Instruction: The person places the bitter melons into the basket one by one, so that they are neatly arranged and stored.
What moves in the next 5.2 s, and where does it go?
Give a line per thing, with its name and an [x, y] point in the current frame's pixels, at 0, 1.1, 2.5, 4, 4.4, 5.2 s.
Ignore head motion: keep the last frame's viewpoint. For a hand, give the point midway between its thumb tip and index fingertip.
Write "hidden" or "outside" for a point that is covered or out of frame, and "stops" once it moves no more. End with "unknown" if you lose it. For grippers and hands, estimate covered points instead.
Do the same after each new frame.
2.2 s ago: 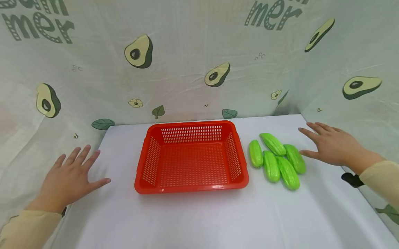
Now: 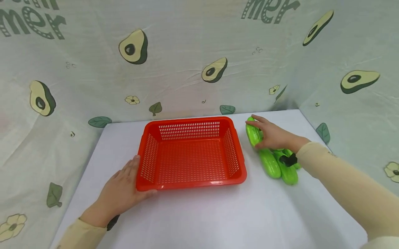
green bitter melon: [254, 133] [202, 129] [166, 153] [161, 156] [160, 156] [163, 155]
right hand: [253, 135] [202, 132] [163, 154] [158, 156] [158, 155] [211, 125]

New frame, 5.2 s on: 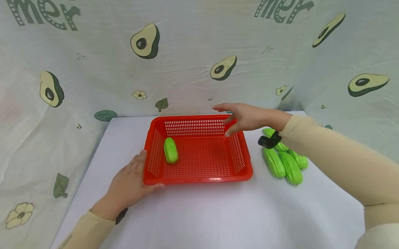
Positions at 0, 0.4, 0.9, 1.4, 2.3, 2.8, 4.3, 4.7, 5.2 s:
green bitter melon: [276, 140] [276, 140] [276, 140] [273, 139] [273, 125] [245, 115] [183, 147] [181, 148] [179, 150]
right hand: [220, 122] [270, 124] [278, 134] [273, 141] [274, 128] [247, 118] [181, 150] [179, 151] [177, 153]

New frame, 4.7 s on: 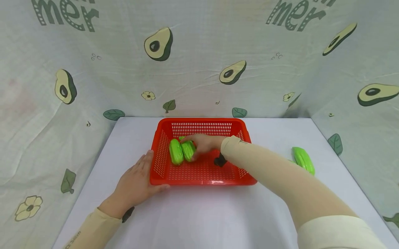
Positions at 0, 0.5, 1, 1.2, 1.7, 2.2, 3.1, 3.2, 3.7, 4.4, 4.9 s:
green bitter melon: [304, 160] [304, 160] [304, 160] [304, 160] [304, 160] [304, 160] [304, 160] [304, 160] [305, 161] [306, 160] [305, 147]
right hand: [186, 153] [183, 154] [183, 153] [184, 153] [198, 135] [258, 127] [306, 158] [305, 159] [304, 162] [305, 161] [305, 148]

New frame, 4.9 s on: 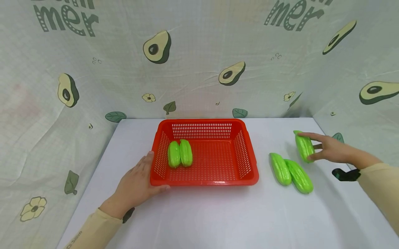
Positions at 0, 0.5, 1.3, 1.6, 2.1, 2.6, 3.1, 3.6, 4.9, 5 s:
green bitter melon: [304, 147] [291, 130] [228, 126] [212, 130] [203, 142] [198, 149] [197, 152] stops
right hand: [305, 148] [293, 130] [229, 126] [210, 131] [199, 144] [195, 149] [193, 153] [193, 154] [253, 129] [266, 134]

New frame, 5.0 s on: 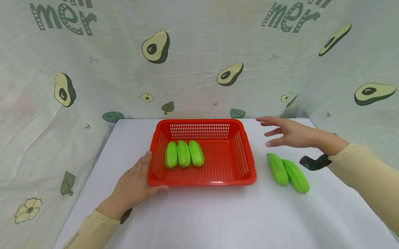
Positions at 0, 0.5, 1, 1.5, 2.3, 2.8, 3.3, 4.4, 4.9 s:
green bitter melon: [277, 169] [277, 169] [277, 169] [275, 168] [277, 161] [271, 134] [242, 133] [209, 146] [206, 150]
right hand: [264, 134] [289, 162] [282, 168] [273, 172] [275, 166] [271, 136] [241, 134] [206, 147] [203, 151]

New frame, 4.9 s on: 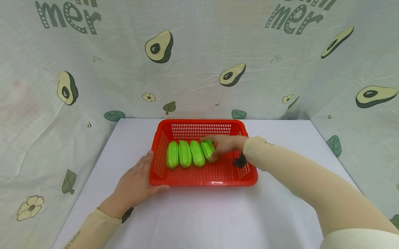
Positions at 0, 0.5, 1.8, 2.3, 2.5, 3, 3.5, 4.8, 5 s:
right hand: [205, 151] [205, 154] [205, 155] [205, 155] [206, 154] [218, 136] [271, 142] [294, 180] [294, 180]

